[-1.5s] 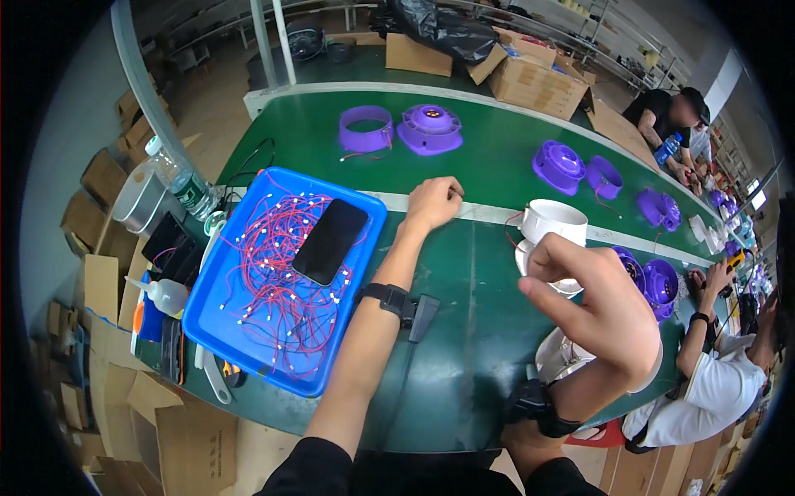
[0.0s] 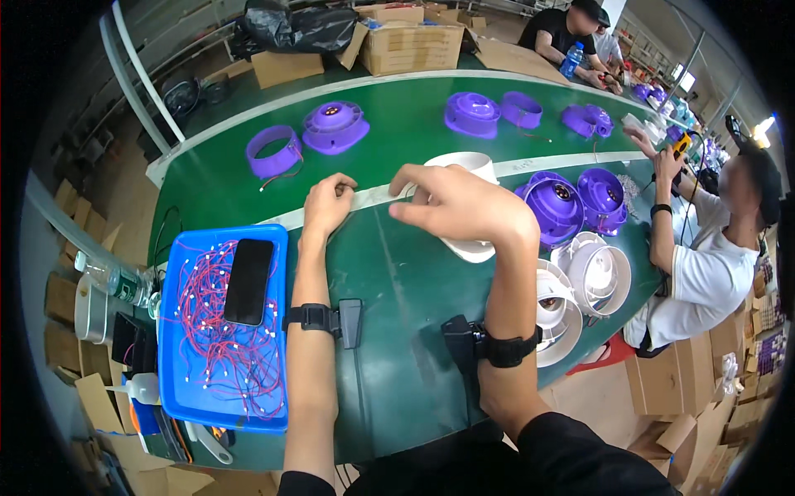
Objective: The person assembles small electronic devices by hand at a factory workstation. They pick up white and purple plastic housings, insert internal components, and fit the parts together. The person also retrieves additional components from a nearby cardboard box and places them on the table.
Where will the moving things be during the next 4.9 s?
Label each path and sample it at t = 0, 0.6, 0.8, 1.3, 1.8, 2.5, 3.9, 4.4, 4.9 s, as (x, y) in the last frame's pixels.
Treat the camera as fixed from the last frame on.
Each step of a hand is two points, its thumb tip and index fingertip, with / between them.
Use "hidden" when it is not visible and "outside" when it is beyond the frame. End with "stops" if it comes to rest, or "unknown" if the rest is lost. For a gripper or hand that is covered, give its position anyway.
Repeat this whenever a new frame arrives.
white plastic ring with red wire: (461, 171) (436, 168) (432, 171) (432, 112) (436, 144) (436, 149) (433, 192) (434, 208) (432, 212)
white domed motor housing: (470, 241) (470, 241) (470, 241) (421, 245) (421, 235) (419, 238) (438, 258) stops
left hand: (347, 189)/(350, 185) (353, 190)/(356, 184) (354, 188)/(357, 183) (354, 184)/(358, 180) (405, 189)/(400, 206) (418, 156)/(417, 170) (400, 166)/(414, 148) (395, 210)/(392, 193) (399, 234)/(405, 211)
right hand: (400, 213)/(405, 196) (441, 191)/(443, 165) (447, 201)/(447, 183) (463, 167)/(459, 147) (437, 161)/(439, 147) (429, 164)/(444, 160) (425, 136)/(446, 155) (413, 193)/(414, 160) (426, 187)/(429, 152)

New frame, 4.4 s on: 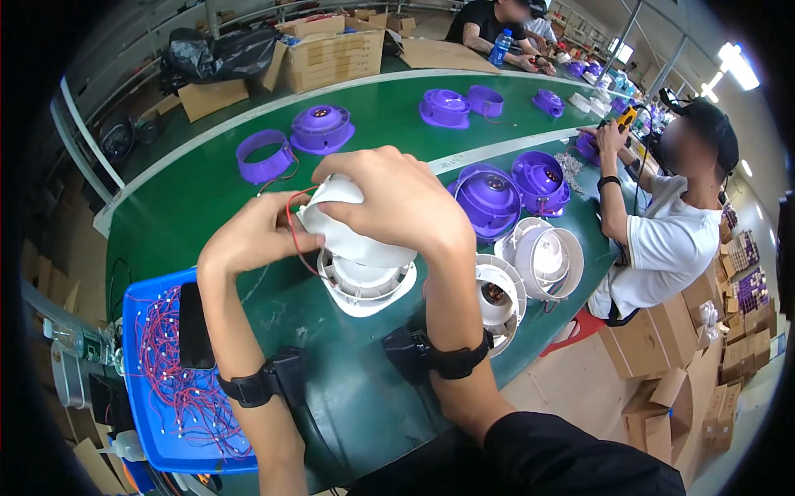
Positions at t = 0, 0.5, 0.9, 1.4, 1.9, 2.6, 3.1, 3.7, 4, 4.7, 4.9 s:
white plastic ring with red wire: (356, 223) (353, 228) (363, 234) (365, 228) (367, 228) (362, 241) (351, 228) (325, 217) (299, 209) (261, 151) (282, 156)
white domed motor housing: (366, 278) (366, 278) (348, 278) (349, 276) (346, 278) (358, 272) (289, 271) (266, 309) stops
left hand: (317, 232)/(314, 214) (331, 254)/(334, 229) (331, 256)/(331, 231) (339, 251)/(341, 222) (339, 252)/(340, 219) (343, 249)/(341, 232) (266, 240)/(281, 222) (256, 178)/(272, 174) (275, 189)/(292, 180) (220, 155)/(248, 146) (253, 160)/(262, 158)
right hand: (327, 213)/(326, 179) (337, 205)/(337, 168) (356, 207)/(351, 167) (357, 210)/(349, 171) (355, 202)/(348, 170) (356, 218)/(348, 183) (338, 217)/(337, 163) (317, 215)/(304, 156) (282, 232)/(255, 162) (275, 136)/(297, 90) (293, 131)/(310, 99)

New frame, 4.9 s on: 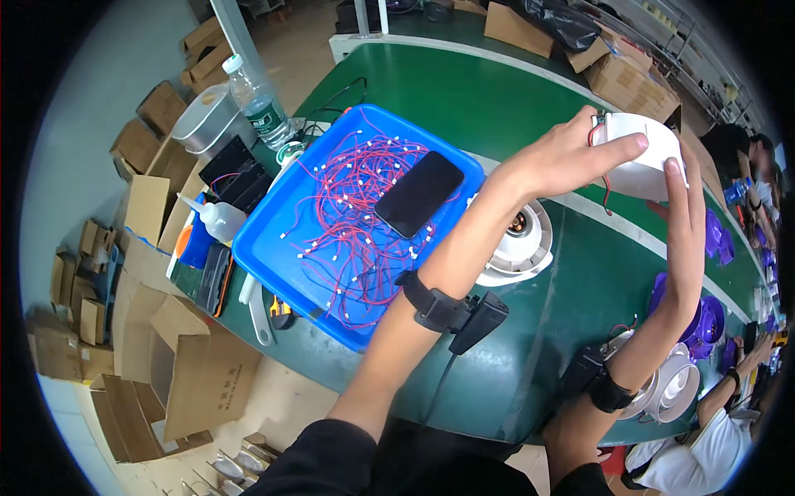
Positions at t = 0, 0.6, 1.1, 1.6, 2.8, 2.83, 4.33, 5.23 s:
white plastic ring with red wire: (640, 156) (623, 133) (628, 138) (616, 154) (643, 162) (642, 160) (647, 160) (654, 156)
left hand: (638, 143)/(608, 135) (631, 127)/(582, 81) (629, 131)/(596, 92) (609, 183)/(604, 116) (578, 86)/(571, 65) (573, 79)/(566, 59) (594, 89)/(598, 70) (607, 98)/(600, 64)
right hand: (674, 158)/(674, 139) (637, 141)/(660, 124) (637, 143)/(663, 123) (627, 145)/(647, 129) (648, 144)/(661, 164) (649, 144)/(660, 163) (648, 140)/(662, 155) (652, 139)/(670, 155)

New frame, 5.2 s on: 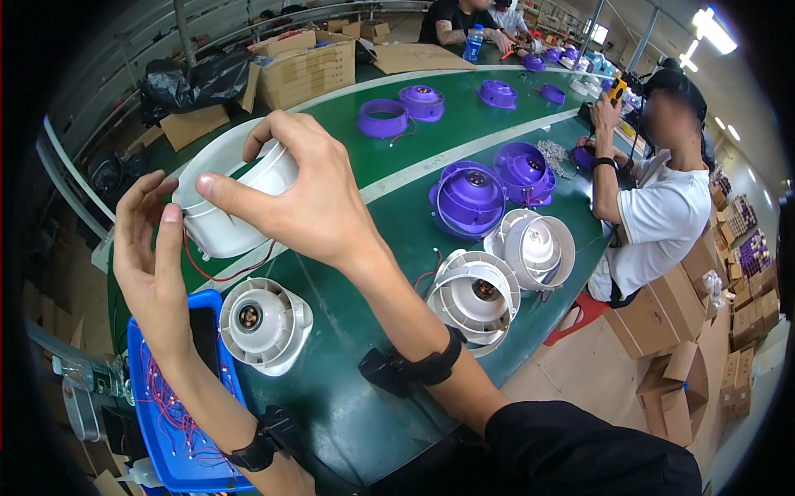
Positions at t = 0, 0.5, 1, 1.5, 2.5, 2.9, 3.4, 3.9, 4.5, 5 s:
left hand: (171, 205)/(159, 174) (193, 208)/(160, 162) (223, 216)/(175, 156) (224, 213)/(181, 155) (226, 213)/(183, 158) (232, 226)/(207, 201) (232, 224)/(208, 207) stops

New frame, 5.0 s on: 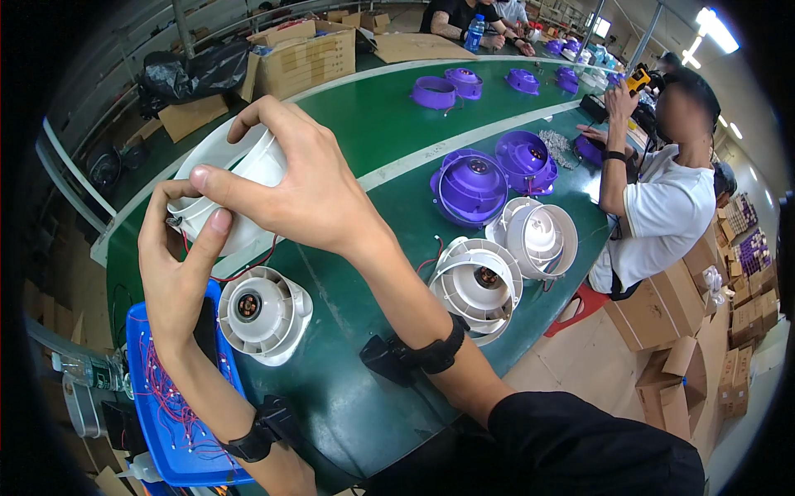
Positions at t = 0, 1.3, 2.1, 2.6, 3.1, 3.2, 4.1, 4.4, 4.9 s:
white domed motor housing: (265, 314) (306, 309) (352, 115) stops
white plastic ring with red wire: (476, 288) (476, 288) (476, 288) (476, 288) (470, 273) (469, 277) (227, 231) (239, 197) (259, 141)
white domed motor housing: (478, 283) (478, 283) (478, 283) (478, 283) (478, 276) (477, 282) (356, 277) stops
left hand: (222, 212)/(201, 196) (313, 309)/(298, 263) (314, 229)/(304, 206) (335, 234)/(328, 211) (347, 245)/(339, 221) (348, 249)/(341, 225) (160, 268)/(158, 208) (191, 235)/(156, 173) (179, 220)/(166, 175)
right hand: (203, 189)/(243, 138) (259, 226)/(253, 200) (245, 303)/(234, 276) (266, 293)/(243, 258) (280, 320)/(232, 274) (278, 320)/(234, 274) (213, 261)/(211, 180) (203, 266)/(207, 138) (248, 161)/(290, 66)

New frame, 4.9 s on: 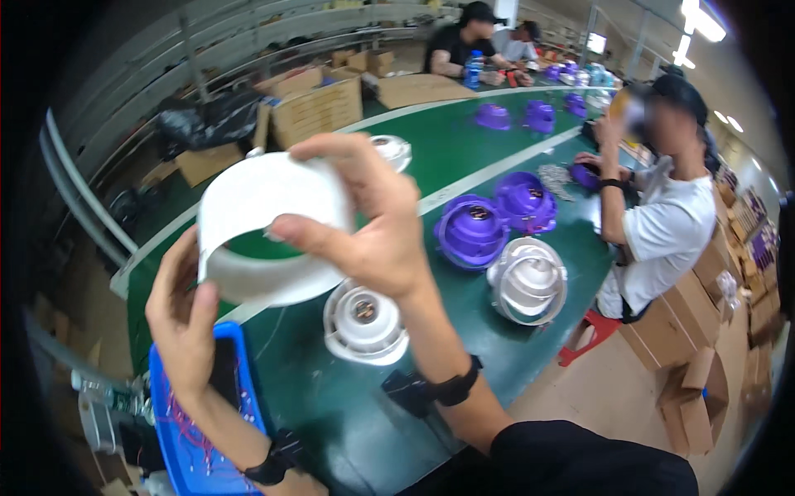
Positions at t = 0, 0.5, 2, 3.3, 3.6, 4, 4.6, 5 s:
white plastic ring with red wire: (276, 229) (276, 214) (268, 224) (300, 196) (275, 216) (269, 221) (272, 219) (275, 218)
left hand: (210, 277)/(194, 233) (201, 254)/(202, 239) (262, 248)/(208, 199) (280, 265)/(193, 191) (247, 240)/(186, 203) (244, 236)/(195, 203) (255, 244)/(197, 200) (243, 236)/(190, 199)
right hand: (267, 236)/(295, 151) (308, 168)/(336, 131) (296, 182)/(314, 115) (378, 130)/(345, 117) (327, 145)/(325, 125) (313, 149)/(320, 130) stops

